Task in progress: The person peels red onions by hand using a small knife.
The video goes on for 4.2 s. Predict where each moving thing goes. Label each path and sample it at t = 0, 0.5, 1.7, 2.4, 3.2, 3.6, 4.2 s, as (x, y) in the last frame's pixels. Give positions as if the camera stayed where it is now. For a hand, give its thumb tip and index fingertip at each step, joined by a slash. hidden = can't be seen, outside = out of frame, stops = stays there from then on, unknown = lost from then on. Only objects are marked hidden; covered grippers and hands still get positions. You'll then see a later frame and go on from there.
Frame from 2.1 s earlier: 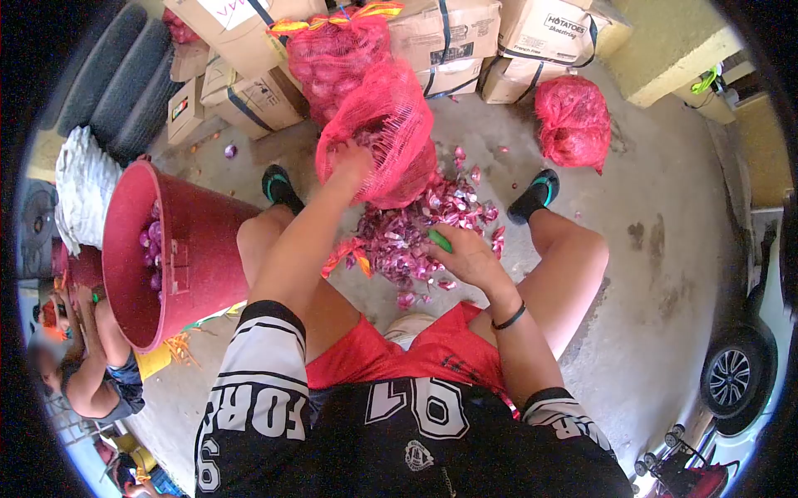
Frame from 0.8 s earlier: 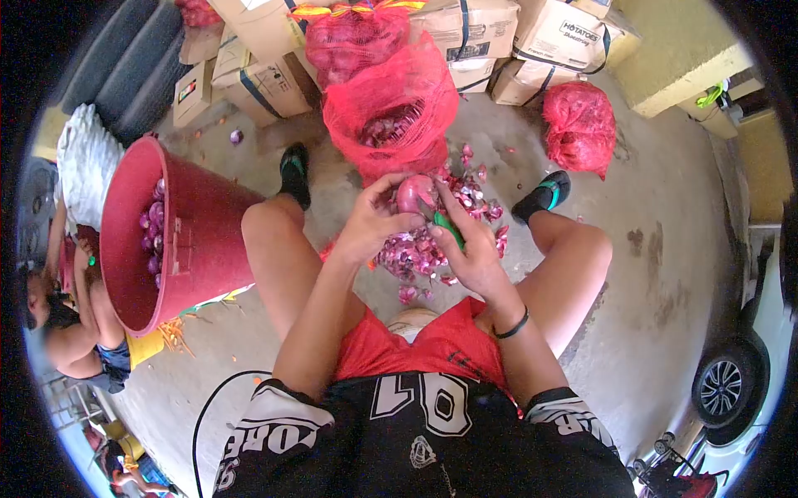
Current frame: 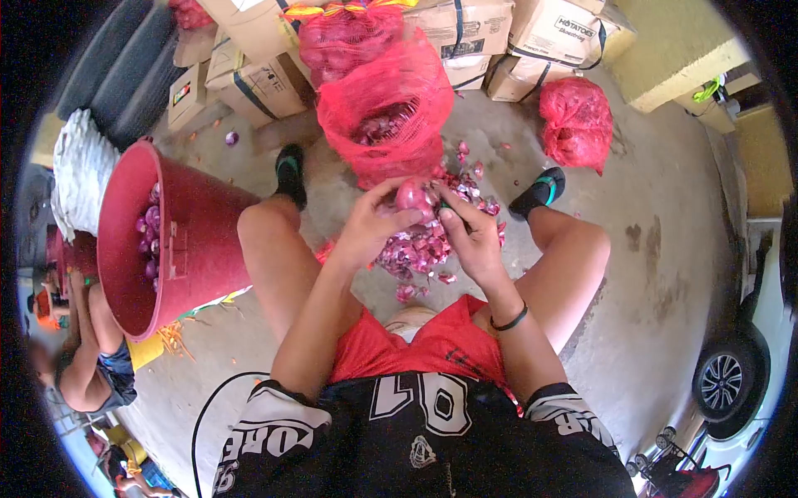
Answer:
small green-handled knife: (443, 205) (462, 235) (433, 209) (468, 226) (474, 214) (465, 213) (466, 210)
red onion: (415, 198) (416, 203) (404, 191) (411, 192) (401, 188) (416, 199) (422, 211)
left hand: (417, 215)/(416, 180) (416, 215)/(416, 182) (414, 203)/(397, 173) (398, 198)/(399, 165) (398, 205)/(392, 163) (423, 224)/(414, 178) (429, 230)/(425, 190)
right hand: (443, 211)/(440, 184) (457, 209)/(444, 192) (429, 217)/(433, 182) (472, 201)/(459, 179) (476, 197)/(479, 179) (441, 213)/(452, 191) (449, 216)/(456, 207)

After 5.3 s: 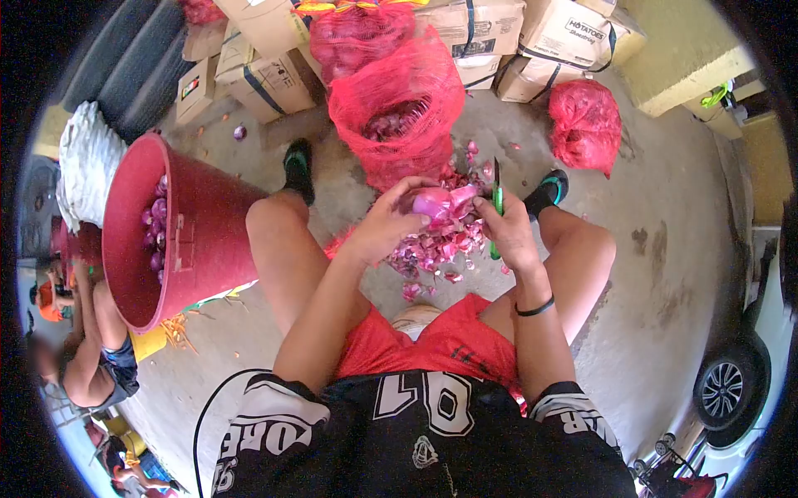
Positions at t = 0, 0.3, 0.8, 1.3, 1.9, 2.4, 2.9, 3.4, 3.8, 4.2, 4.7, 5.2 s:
small green-handled knife: (497, 199) (526, 194) (445, 214) (464, 203) (496, 206) (475, 211) (499, 205) (474, 213) (484, 207) (511, 201) (479, 216) (454, 211)
red onion: (431, 205) (428, 207) (415, 199) (426, 200) (415, 183) (427, 198) (429, 200) (430, 198) (431, 202) (433, 202) (423, 193) (410, 183)
left hand: (429, 222)/(435, 185) (420, 209)/(429, 181) (414, 195)/(412, 180) (416, 204)/(419, 179) (394, 178)/(402, 162) (430, 205)/(424, 178) (426, 206)/(422, 174) (435, 210)/(423, 175) (432, 213)/(427, 176) (423, 210)/(425, 172) (403, 187)/(416, 167) (382, 178)/(400, 159)
right hand: (477, 202)/(477, 202) (505, 188)/(500, 185) (448, 228)/(445, 193) (463, 211)/(459, 182) (494, 201)/(493, 177) (456, 207)/(466, 194) (477, 200)/(482, 195) (463, 214)/(468, 198) (467, 206)/(477, 199) (494, 193)/(494, 193) (469, 218)/(478, 197) (452, 222)/(452, 194)

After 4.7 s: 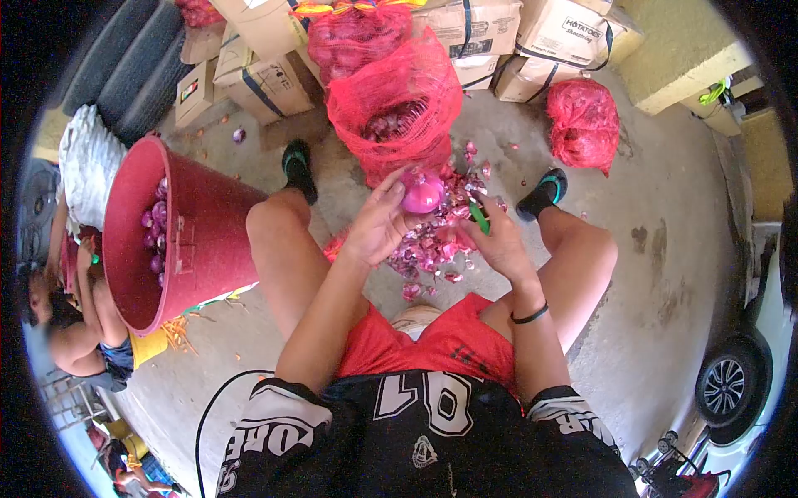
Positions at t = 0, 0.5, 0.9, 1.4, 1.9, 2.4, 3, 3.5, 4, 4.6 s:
small green-handled knife: (478, 214) (452, 210) (442, 208) (445, 217) (442, 218) (442, 216) (441, 222) (432, 230) (441, 234) (450, 223)
red onion: (421, 192) (408, 182) (419, 185) (417, 189) (414, 190) (413, 189) (410, 188) (399, 199) (396, 211) (403, 192)
left hand: (401, 186)/(414, 166) (381, 177)/(398, 158) (419, 207)/(412, 165) (406, 194)/(412, 168) (394, 188)/(414, 171) (387, 182)/(414, 169) (373, 178)/(412, 171) (367, 174)/(409, 174) (377, 178)/(418, 199) (373, 175)/(411, 175)
right hand: (468, 217)/(476, 196) (450, 220)/(450, 192) (441, 220)/(450, 184) (437, 227)/(448, 183) (435, 230)/(448, 186) (438, 227)/(446, 182) (434, 233)/(444, 183) (432, 244)/(435, 192) (444, 249)/(431, 208) (446, 236)/(447, 194)

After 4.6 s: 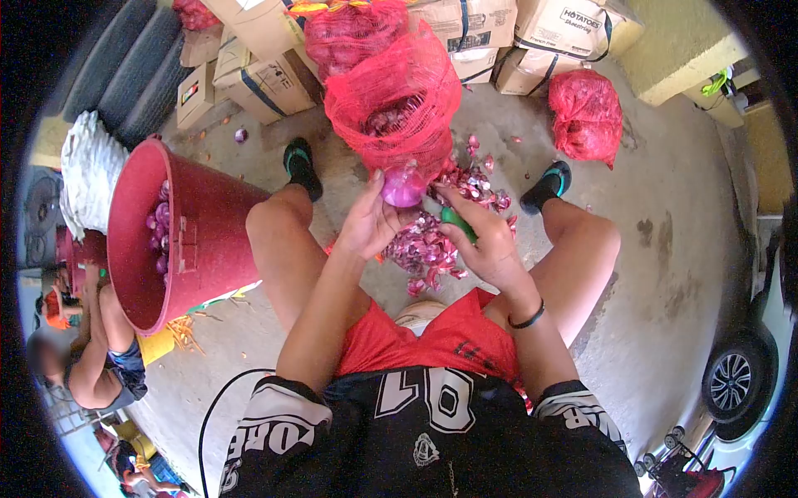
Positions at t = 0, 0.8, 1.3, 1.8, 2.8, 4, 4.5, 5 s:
small green-handled knife: (449, 217) (429, 207) (457, 204) (464, 197) (447, 201) (456, 207) (436, 217) (437, 222)
red onion: (403, 187) (405, 189) (408, 191) (413, 189) (420, 190) (148, 181) hidden hidden
open red mesh onion sack: (391, 105) (391, 105) (391, 105) (391, 105) (391, 105) (391, 105) (400, 118) (405, 129)
left hand: (372, 171)/(410, 170) (384, 171)/(413, 164) (390, 179)/(407, 167) (423, 204)/(409, 168) (436, 210)/(416, 169) (169, 129)/(203, 101) (407, 141)/(408, 147) (412, 161)/(398, 145)
right hand: (446, 230)/(445, 188) (439, 224)/(429, 189) (452, 215)/(456, 174) (462, 209)/(463, 175) (444, 212)/(456, 174) (458, 216)/(457, 195) (442, 230)/(435, 198) (444, 235)/(436, 208)

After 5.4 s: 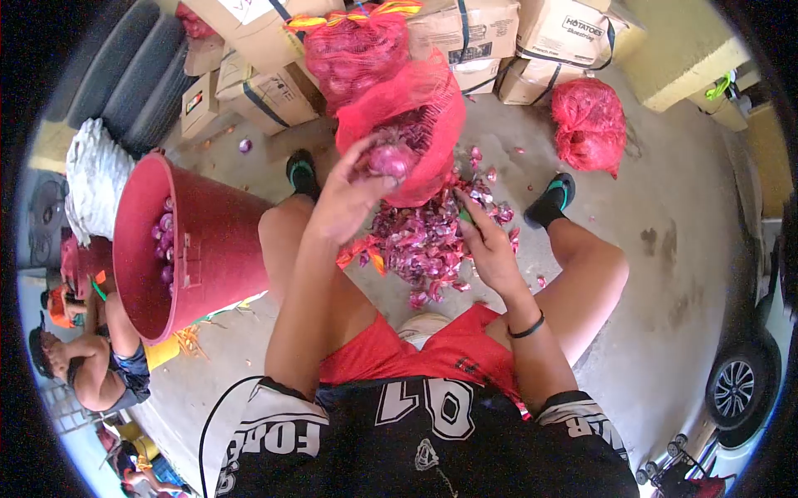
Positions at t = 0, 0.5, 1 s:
small green-handled knife: (464, 214) (451, 239) (450, 241)
red onion: (390, 161) (419, 218) (419, 224)
left hand: (390, 179)/(384, 137) (425, 232)/(416, 191) (420, 230)/(420, 206)
right hand: (461, 228)/(460, 198) (444, 250)/(454, 208) (444, 250)/(448, 212)

